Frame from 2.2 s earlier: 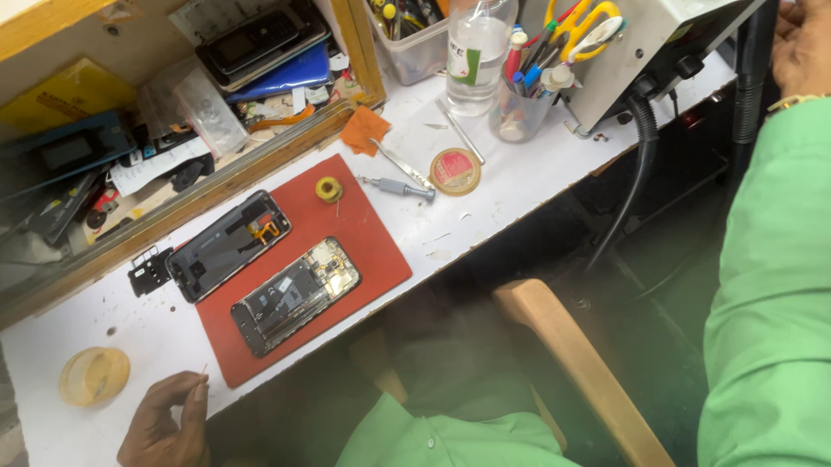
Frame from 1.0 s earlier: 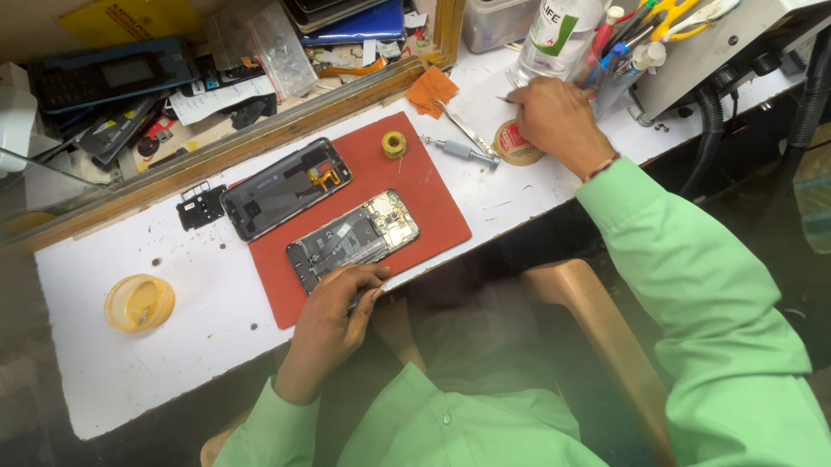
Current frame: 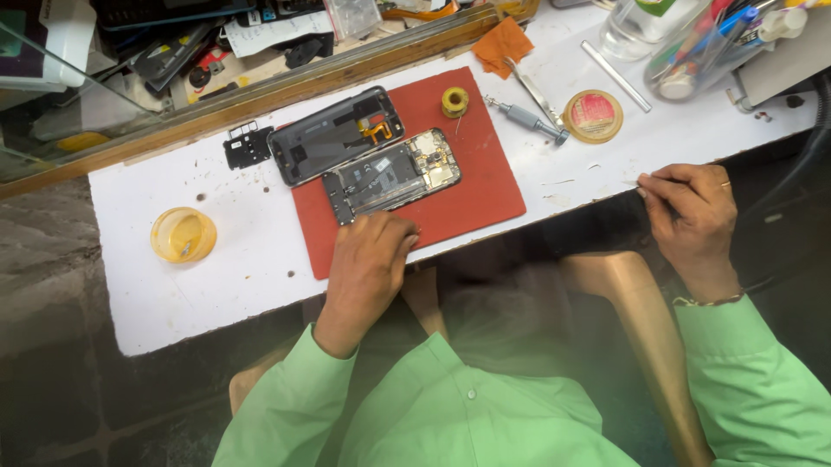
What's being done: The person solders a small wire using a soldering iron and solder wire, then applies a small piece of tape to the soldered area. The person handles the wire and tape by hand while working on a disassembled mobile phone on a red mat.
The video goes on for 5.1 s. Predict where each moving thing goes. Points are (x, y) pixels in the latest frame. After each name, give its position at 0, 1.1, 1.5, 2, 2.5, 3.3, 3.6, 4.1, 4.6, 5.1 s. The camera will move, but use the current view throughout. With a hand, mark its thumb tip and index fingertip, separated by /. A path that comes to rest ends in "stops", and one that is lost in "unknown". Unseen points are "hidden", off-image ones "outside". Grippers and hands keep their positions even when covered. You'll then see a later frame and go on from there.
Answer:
small metal scalpel blade: (638, 185) (442, 222) (432, 230) (430, 226) (427, 228) (427, 228) (426, 227) (425, 227) (436, 216) hidden
short thin wire piece: (418, 233) (421, 230) (420, 232) (421, 231) (421, 231) (422, 230) (421, 229) (420, 229) (416, 231) (388, 202)
left hand: (415, 238)/(413, 233) (405, 256)/(416, 236) (410, 255)/(418, 234) (411, 256)/(418, 234) (412, 253)/(418, 234) (411, 253)/(417, 234) (411, 253)/(417, 233) (409, 253)/(417, 233) (408, 242)/(410, 231) (371, 212)/(379, 207)
right hand: (643, 188)/(644, 183) (453, 225)/(449, 219) (443, 232)/(439, 227) (438, 229)/(435, 222) (436, 229)/(433, 224) (435, 227)/(432, 224) (434, 227)/(431, 223) (433, 227)/(431, 223) (446, 217)/(445, 213) (474, 188)/(460, 182)

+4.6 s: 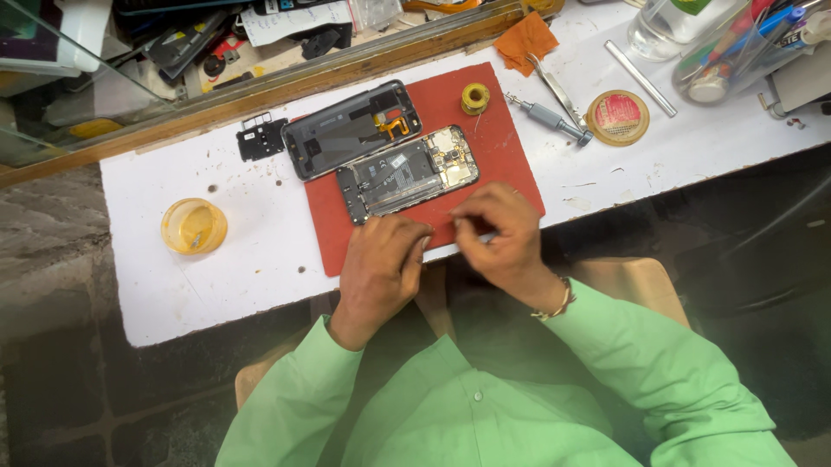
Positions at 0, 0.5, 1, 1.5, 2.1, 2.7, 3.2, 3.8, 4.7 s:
short thin wire piece: (431, 230) (403, 199) (451, 200) (458, 202) (455, 226) (450, 225) stops
left hand: (423, 240)/(425, 229) (386, 208)/(394, 203) (433, 209)/(439, 207) (445, 214)/(449, 209) (450, 220)/(446, 223) (439, 239)/(439, 219) (442, 235)/(442, 221) (443, 238)/(446, 225) (439, 251)/(449, 223)
right hand: (463, 216)/(461, 211) (492, 186)/(478, 181) (477, 202)/(460, 194) (467, 212)/(464, 206) (462, 221)/(463, 211) (462, 215)/(460, 215) (459, 218)/(457, 219) (455, 216)/(453, 213) (477, 220)/(475, 209)

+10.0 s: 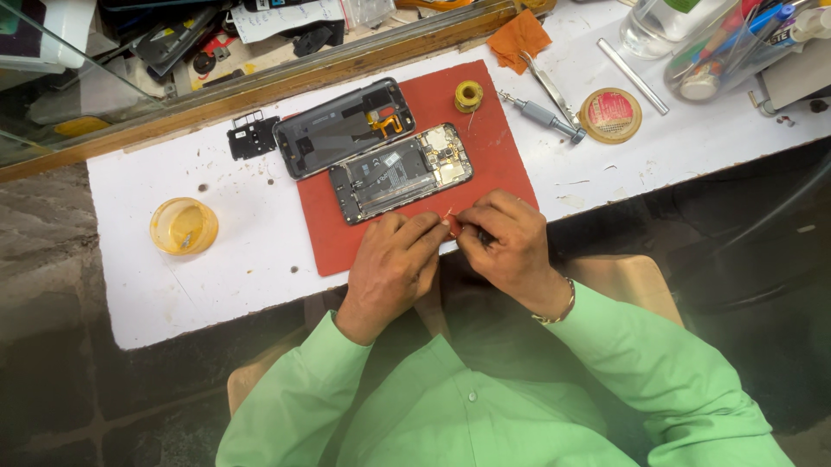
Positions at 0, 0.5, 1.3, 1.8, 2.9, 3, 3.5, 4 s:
small metal scalpel blade: (454, 218) (455, 216) (454, 216) (534, 144) (560, 197) (553, 192) (534, 170) (540, 218)
short thin wire piece: (448, 213) (447, 214) (446, 213) (442, 213) (440, 215) (443, 221) (440, 228) (520, 218)
left hand: (436, 247)/(447, 220) (436, 249)/(446, 222) (435, 247)/(444, 221) (455, 248)/(441, 229) (429, 236)/(424, 218) (432, 236)/(427, 220) (433, 233)/(431, 223) (507, 224)/(503, 216)
right hand: (463, 216)/(463, 214) (466, 217)/(465, 214) (464, 215)/(462, 211) (540, 154)/(539, 151) (568, 198)/(571, 186) (558, 195)/(561, 179) (538, 196)/(536, 169) (550, 220)/(557, 212)

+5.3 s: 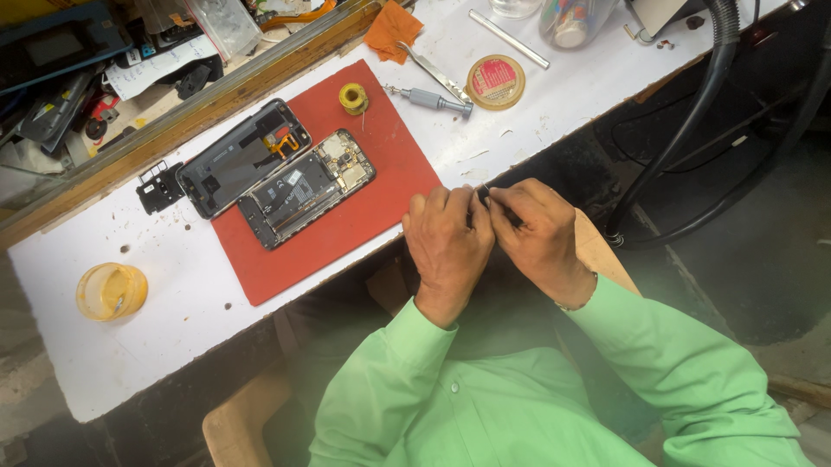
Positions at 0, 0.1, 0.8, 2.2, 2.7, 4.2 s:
right hand: (493, 200)/(495, 190) (492, 199)/(495, 191) (488, 214)/(490, 209) (487, 202)/(489, 194) (486, 203)/(485, 194) (481, 203)/(478, 194)

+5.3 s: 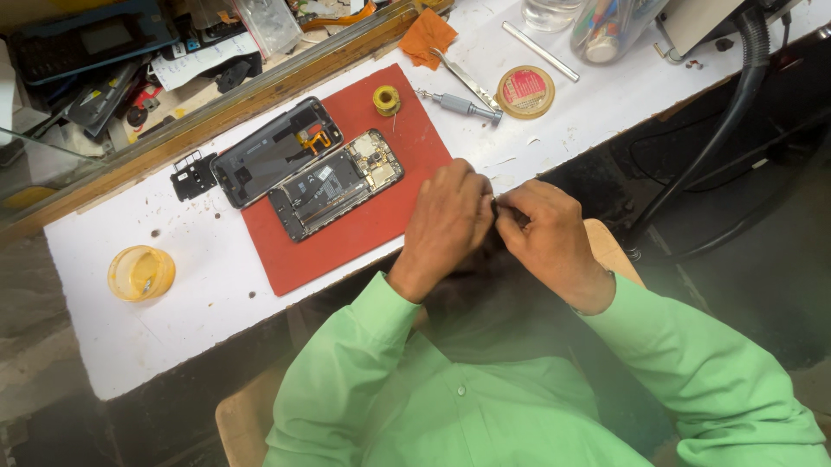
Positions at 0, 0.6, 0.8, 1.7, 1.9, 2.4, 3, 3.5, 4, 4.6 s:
short thin wire piece: hidden (456, 182) (459, 188) (471, 205) (463, 201) (467, 213) (465, 202) (475, 214) (435, 193) (423, 197)
left hand: (490, 199)/(484, 190) (448, 185)/(449, 183) (450, 189)/(454, 190) (466, 216)/(461, 208) (460, 207)/(457, 204) (463, 215)/(461, 213) (454, 204)/(457, 205) (470, 222)/(466, 217) (436, 202)/(428, 195) (426, 215)/(420, 201)
right hand: (503, 208)/(504, 203) (586, 107)/(590, 101) (506, 190)/(504, 172) (483, 197)/(478, 218) (497, 183)/(491, 212) (474, 213)/(478, 213) (479, 210)/(479, 196) (489, 210)/(485, 218) (575, 107)/(583, 95) (581, 135)/(582, 112)

